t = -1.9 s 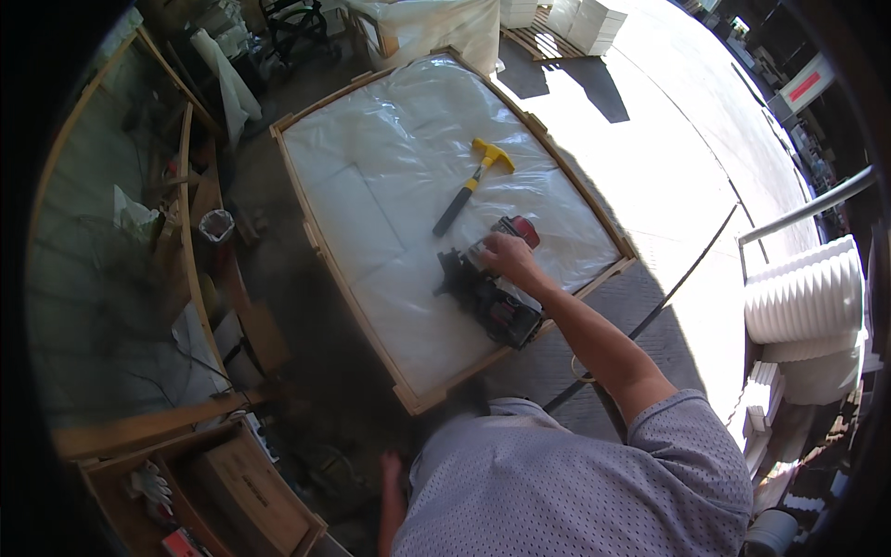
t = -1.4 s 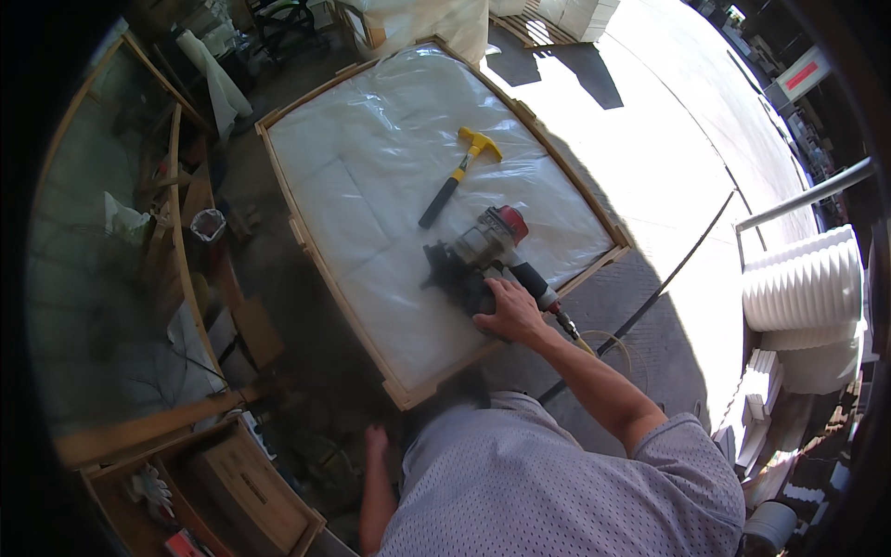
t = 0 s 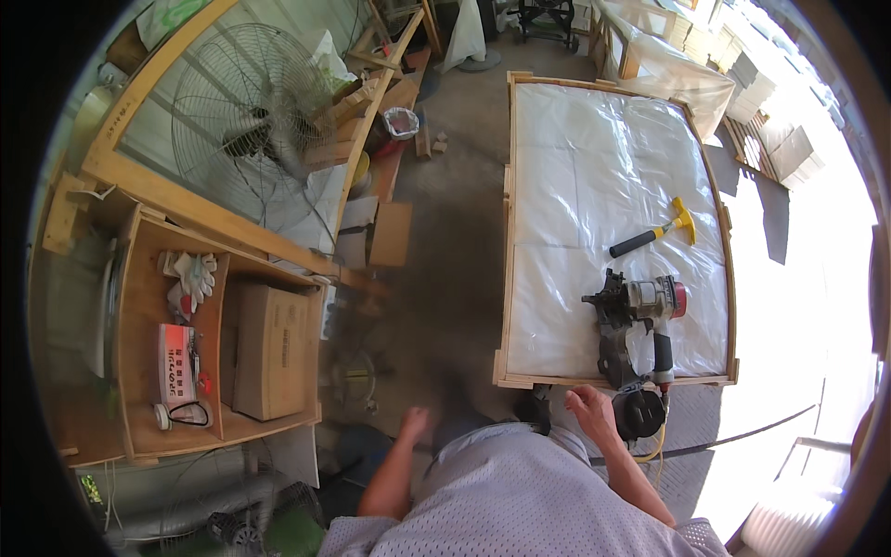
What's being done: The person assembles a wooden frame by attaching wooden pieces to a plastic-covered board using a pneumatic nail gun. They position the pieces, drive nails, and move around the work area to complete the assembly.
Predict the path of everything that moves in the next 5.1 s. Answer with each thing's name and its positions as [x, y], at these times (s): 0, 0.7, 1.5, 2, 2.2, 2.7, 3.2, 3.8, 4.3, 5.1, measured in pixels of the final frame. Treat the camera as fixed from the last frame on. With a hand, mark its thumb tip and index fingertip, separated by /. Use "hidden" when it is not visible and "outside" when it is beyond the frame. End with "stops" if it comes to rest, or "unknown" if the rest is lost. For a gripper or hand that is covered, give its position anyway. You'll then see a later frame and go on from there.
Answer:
coil of nails: hidden hidden hidden hidden hidden [364, 222] hidden hidden [378, 229] [401, 247]
left hand: [426, 409]/[429, 411] [374, 383]/[379, 385] [375, 312]/[380, 315] [368, 248]/[370, 248] [360, 236]/[362, 243] [355, 219]/[351, 222] [374, 224]/[363, 224] [364, 225]/[358, 221] [377, 230]/[376, 226] [378, 239]/[394, 240]
right hand: [570, 396]/[571, 396] [511, 353]/[526, 348] [519, 192]/[535, 183] [519, 193]/[533, 187] [520, 192]/[532, 187] [520, 191]/[530, 185] [519, 191]/[530, 185] [519, 193]/[530, 186] [519, 197]/[529, 188] [507, 191]/[524, 183]

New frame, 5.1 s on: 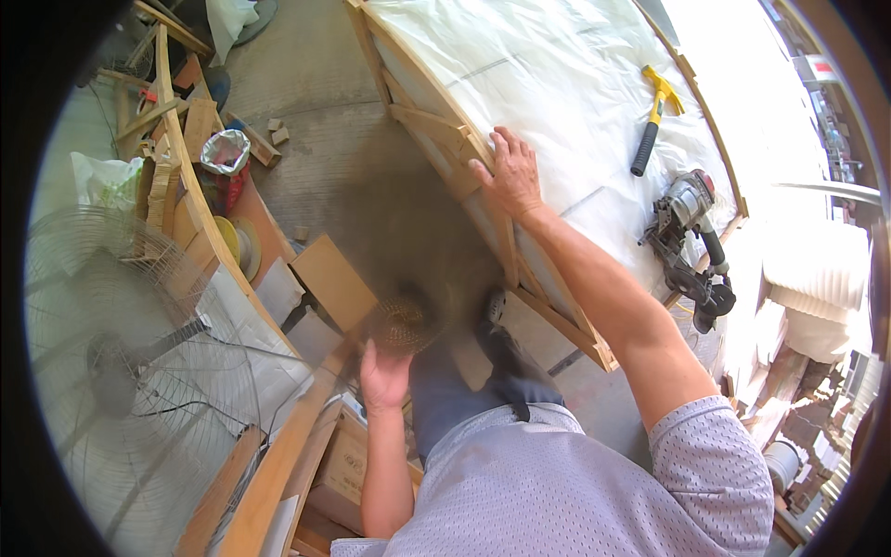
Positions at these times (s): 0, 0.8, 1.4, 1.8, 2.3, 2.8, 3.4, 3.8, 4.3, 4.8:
coil of nails: [400, 323] [447, 363] [454, 387] [473, 380] [466, 360] [465, 364] [477, 366] [451, 352] [475, 360] [494, 391]
left hand: [369, 340]/[382, 320] [419, 380]/[435, 351] [429, 403]/[447, 372] [442, 400]/[459, 366] [437, 375]/[446, 350] [450, 375]/[439, 350] [444, 371]/[445, 347] [414, 372]/[430, 346] [442, 382]/[461, 350] [462, 377]/[485, 362]
right hand: [479, 164]/[493, 139] [531, 308]/[517, 311] [531, 303]/[517, 308] [518, 321]/[509, 325] [519, 363]/[523, 357] [507, 373]/[501, 359] [536, 344]/[528, 349] [521, 378]/[504, 380] [524, 338]/[486, 346] [538, 394]/[506, 376]

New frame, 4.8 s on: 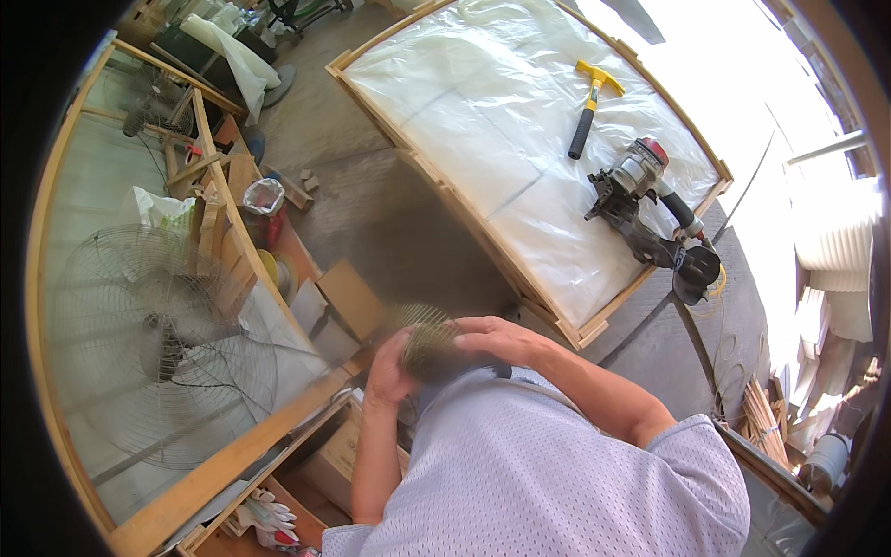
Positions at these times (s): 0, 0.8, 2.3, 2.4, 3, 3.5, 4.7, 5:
coil of nails: [430, 345] [458, 339] [586, 315] [596, 317] [669, 277] [631, 223] [614, 237] [616, 237]
left hand: [406, 335]/[429, 325] [450, 314]/[464, 307] [574, 286]/[586, 287] [586, 290]/[596, 292] [668, 264]/[664, 259] [626, 209]/[620, 209] [616, 236]/[609, 217] [622, 235]/[611, 216]
right hand: [458, 342]/[441, 333] [479, 327]/[464, 325] [621, 326]/[603, 315] [630, 329]/[614, 317] [703, 297]/[690, 279] [660, 231]/[654, 218] [630, 234]/[633, 241] [629, 229]/[633, 240]

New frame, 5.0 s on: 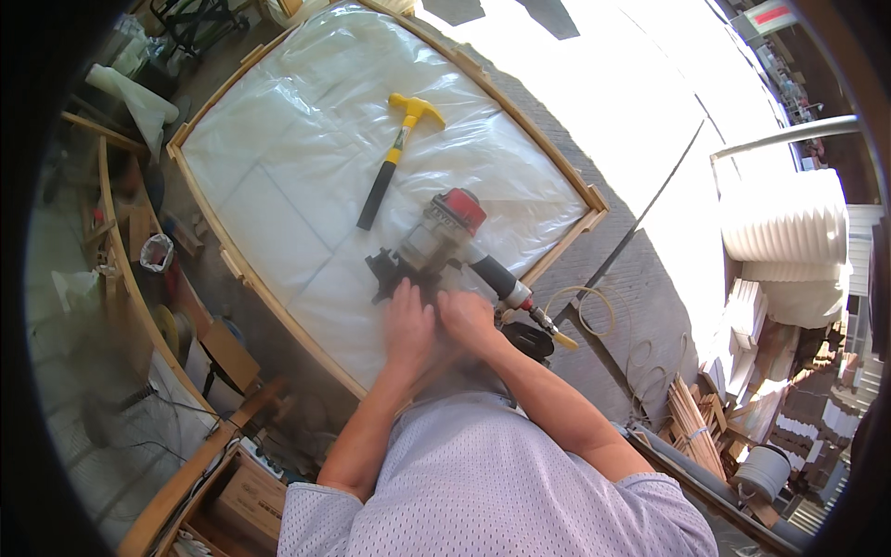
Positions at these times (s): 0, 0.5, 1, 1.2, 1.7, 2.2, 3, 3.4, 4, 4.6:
coil of nails: [428, 306] [432, 305] [436, 305] [437, 304] [438, 304] [455, 314] hidden hidden hidden hidden
right hand: [440, 299]/[450, 308] [442, 296]/[452, 305] [441, 299]/[450, 301] [449, 306]/[456, 300] [455, 326]/[461, 299] [521, 331]/[529, 311] [520, 261]/[501, 260] [534, 217]/[517, 218] [442, 301]/[456, 297] [444, 291]/[455, 297]

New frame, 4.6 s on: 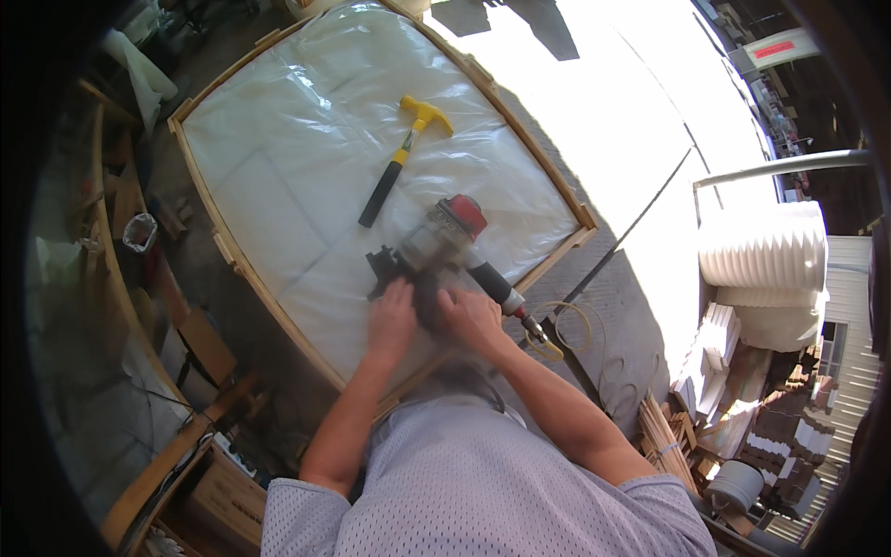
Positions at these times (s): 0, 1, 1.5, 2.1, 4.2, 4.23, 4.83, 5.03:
red and grey pneumatic nail gun: [441, 260] [441, 263] [441, 259] [440, 263] [435, 271] [433, 270] [576, 303] [615, 352]
left hand: [409, 310]/[408, 285] [405, 311]/[407, 286] [400, 303]/[404, 285] [368, 268]/[377, 274] [396, 379]/[405, 382] [395, 383]/[404, 386] [395, 352]/[403, 358] [420, 309]/[424, 317]
right hand: [441, 294]/[450, 300] [479, 290]/[475, 290] [438, 304]/[445, 297] [439, 295]/[445, 294] [447, 256]/[443, 260] [447, 257]/[443, 263] [590, 331]/[581, 319] [617, 370]/[613, 361]

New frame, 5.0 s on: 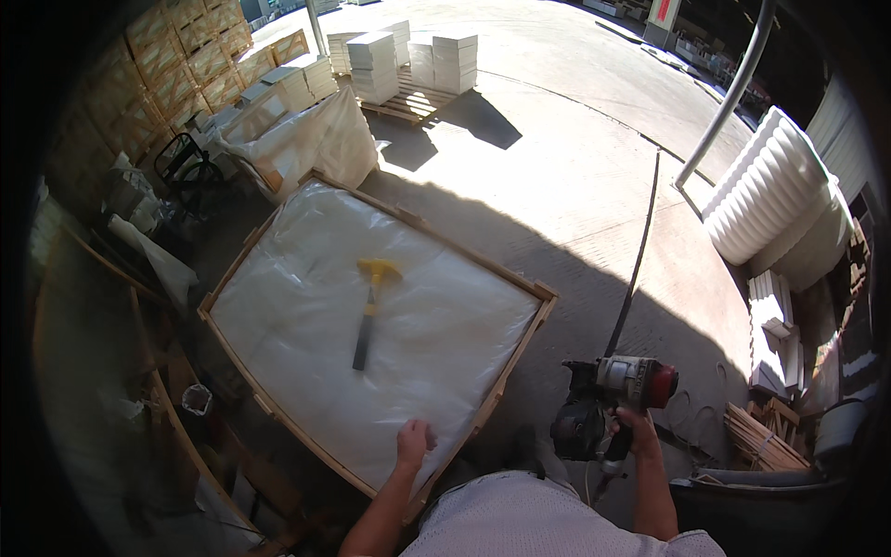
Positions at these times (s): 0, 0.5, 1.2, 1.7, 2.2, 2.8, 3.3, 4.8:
red and grey pneumatic nail gun: [613, 397] [622, 476] [635, 410] [650, 350] [637, 271] [597, 213] [558, 187] [382, 240]
left hand: [423, 421]/[430, 427] [459, 368]/[464, 374] [454, 285]/[457, 291] [437, 263]/[439, 268] [439, 279]/[440, 284] [355, 224]/[342, 235] [344, 223]/[326, 231] unknown
right hand: [620, 413]/[615, 406] [617, 493]/[618, 494] [633, 427]/[634, 427] [647, 363]/[647, 367] [640, 276]/[643, 279] [598, 213]/[600, 218] [558, 186]/[562, 189] [382, 240]/[383, 243]

